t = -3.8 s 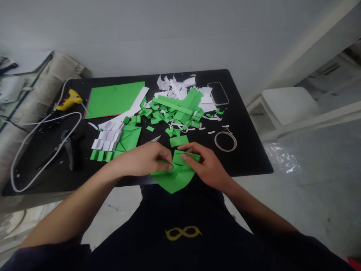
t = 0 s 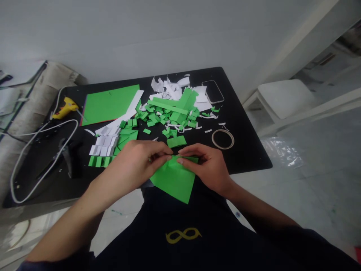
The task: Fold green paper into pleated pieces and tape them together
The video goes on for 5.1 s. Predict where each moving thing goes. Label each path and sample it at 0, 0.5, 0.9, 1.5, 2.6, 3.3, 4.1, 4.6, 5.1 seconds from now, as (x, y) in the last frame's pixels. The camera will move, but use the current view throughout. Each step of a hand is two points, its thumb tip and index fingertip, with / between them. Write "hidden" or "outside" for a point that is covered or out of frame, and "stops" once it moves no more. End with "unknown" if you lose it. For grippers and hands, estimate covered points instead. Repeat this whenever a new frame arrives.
creased green paper piece: (175, 178) (174, 179) (174, 179) (173, 180) (172, 184) (171, 184) (181, 167) (182, 168) (179, 154)
left hand: (171, 157)/(174, 159) (170, 157)/(170, 161) (169, 157)/(169, 162) (168, 159)/(169, 163) (168, 163)/(171, 167) (169, 159)/(170, 164) (172, 155)/(170, 156) (174, 155)/(173, 160) (184, 175)/(176, 148)
right hand: (176, 160)/(178, 154) (175, 156)/(174, 158) (177, 158)/(173, 159) (175, 161)/(174, 161) (173, 167)/(171, 170) (173, 166)/(173, 171) (174, 159)/(175, 159) (174, 161)/(177, 163) (182, 144)/(177, 146)

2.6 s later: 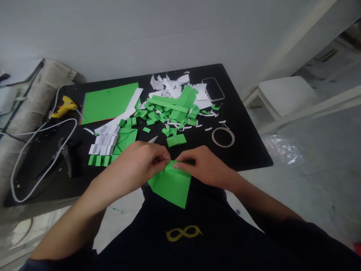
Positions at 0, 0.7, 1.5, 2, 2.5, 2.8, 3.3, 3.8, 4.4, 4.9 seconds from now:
creased green paper piece: (172, 182) (171, 182) (181, 165) (182, 167) (178, 153) (175, 152) (169, 153) (165, 147) (162, 146) (166, 149)
left hand: (168, 161)/(170, 165) (169, 157)/(170, 163) (171, 153)/(170, 154) (174, 153)/(173, 158) (184, 173)/(175, 146) (175, 155)/(170, 148) (179, 157)/(177, 171) (176, 153)/(175, 171) (178, 156)/(175, 167) (177, 157)/(174, 156)
right hand: (173, 165)/(171, 168) (173, 164)/(172, 169) (174, 157)/(175, 157) (174, 159)/(177, 161) (181, 142)/(177, 144) (180, 146)/(181, 142) (179, 148)/(184, 141) (179, 150)/(183, 152) (177, 153)/(173, 149) (179, 153)/(174, 143)

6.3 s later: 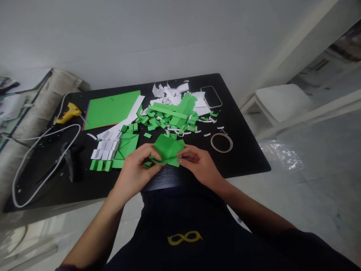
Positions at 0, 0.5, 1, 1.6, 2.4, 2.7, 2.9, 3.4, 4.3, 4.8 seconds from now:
creased green paper piece: (166, 150) (167, 154) (168, 153) (168, 154) (164, 151) (165, 152) (166, 152) (167, 154) (173, 151) (179, 149)
left hand: (163, 162)/(159, 162) (167, 162)/(168, 159) (165, 159)/(173, 155) (161, 167)/(175, 164) (163, 162)/(170, 164) (165, 163)/(172, 164) (164, 164)/(170, 162) (161, 167)/(169, 164) (178, 161)/(163, 145) (173, 153)/(167, 141)
right hand: (176, 161)/(176, 156) (174, 163)/(173, 154) (174, 163)/(173, 153) (173, 165)/(174, 154) (172, 166)/(171, 154) (172, 166)/(172, 155) (173, 165)/(172, 154) (174, 157)/(173, 154) (177, 155)/(179, 152) (177, 156)/(191, 142)

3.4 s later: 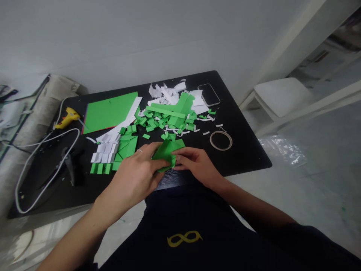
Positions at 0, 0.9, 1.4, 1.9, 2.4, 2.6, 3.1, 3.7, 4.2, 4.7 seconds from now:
creased green paper piece: (166, 154) (171, 151) (177, 149) (181, 144) (182, 146) (183, 146) (184, 147) (182, 152) (178, 167) (184, 174)
left hand: (160, 167)/(169, 165) (177, 160)/(162, 145) (172, 153)/(165, 142) (173, 154)/(165, 144) (173, 155)/(167, 146) (174, 156)/(168, 146) (173, 155)/(168, 145) (169, 152)/(166, 146) (168, 161)/(167, 151) (171, 164)/(169, 156)
right hand: (173, 158)/(171, 155) (176, 155)/(178, 151) (176, 156)/(189, 141) (174, 157)/(179, 151) (173, 159)/(177, 152) (174, 158)/(177, 152) (175, 156)/(179, 150) (173, 159)/(179, 152) (184, 150)/(176, 150) (173, 158)/(173, 158)

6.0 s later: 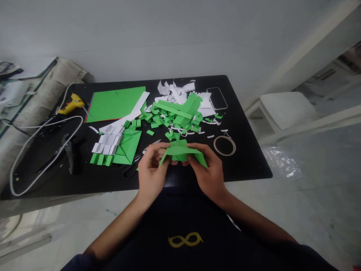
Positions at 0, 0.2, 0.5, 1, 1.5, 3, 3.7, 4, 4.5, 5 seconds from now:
creased green paper piece: (182, 153) (181, 154) (182, 155) (183, 165) (182, 174) (182, 175) (182, 176) (181, 171) stops
left hand: (172, 153)/(170, 146) (172, 154)/(171, 148) (172, 154)/(169, 149) (173, 161)/(172, 157) (169, 167)/(171, 166) (173, 163)/(174, 162) (174, 162)/(175, 163) (170, 159)/(170, 161) (172, 162)/(174, 164) (173, 163)/(174, 164)
right hand: (186, 153)/(187, 147) (188, 152)/(187, 148) (186, 151)/(187, 139) (193, 159)/(189, 152) (194, 175)/(189, 161) (181, 163)/(179, 163) (182, 161)/(182, 165) (184, 163)/(185, 157) (181, 163)/(183, 160) (185, 160)/(185, 160)

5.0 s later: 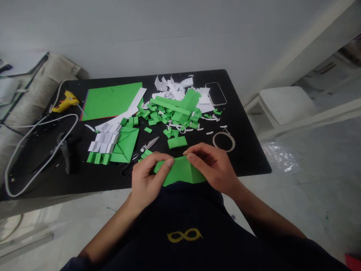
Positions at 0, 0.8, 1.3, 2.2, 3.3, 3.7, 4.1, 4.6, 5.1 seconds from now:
creased green paper piece: (180, 170) (180, 172) (181, 173) (179, 173) (174, 149) (173, 148) (174, 149) (171, 151) (172, 151)
left hand: (171, 161)/(173, 162) (171, 160)/(173, 163) (170, 163)/(171, 163) (169, 161)/(169, 165) (174, 158)/(170, 165) (172, 158)/(172, 164) (174, 157)/(172, 165) (177, 159)/(174, 168) (177, 159)/(176, 168)
right hand: (183, 157)/(183, 157) (180, 158)/(181, 162) (180, 159)/(182, 165) (184, 160)/(185, 161) (180, 162)/(181, 159) (181, 159)/(182, 155) (181, 160)/(186, 157) (186, 155)/(187, 157) (173, 164)/(178, 162)

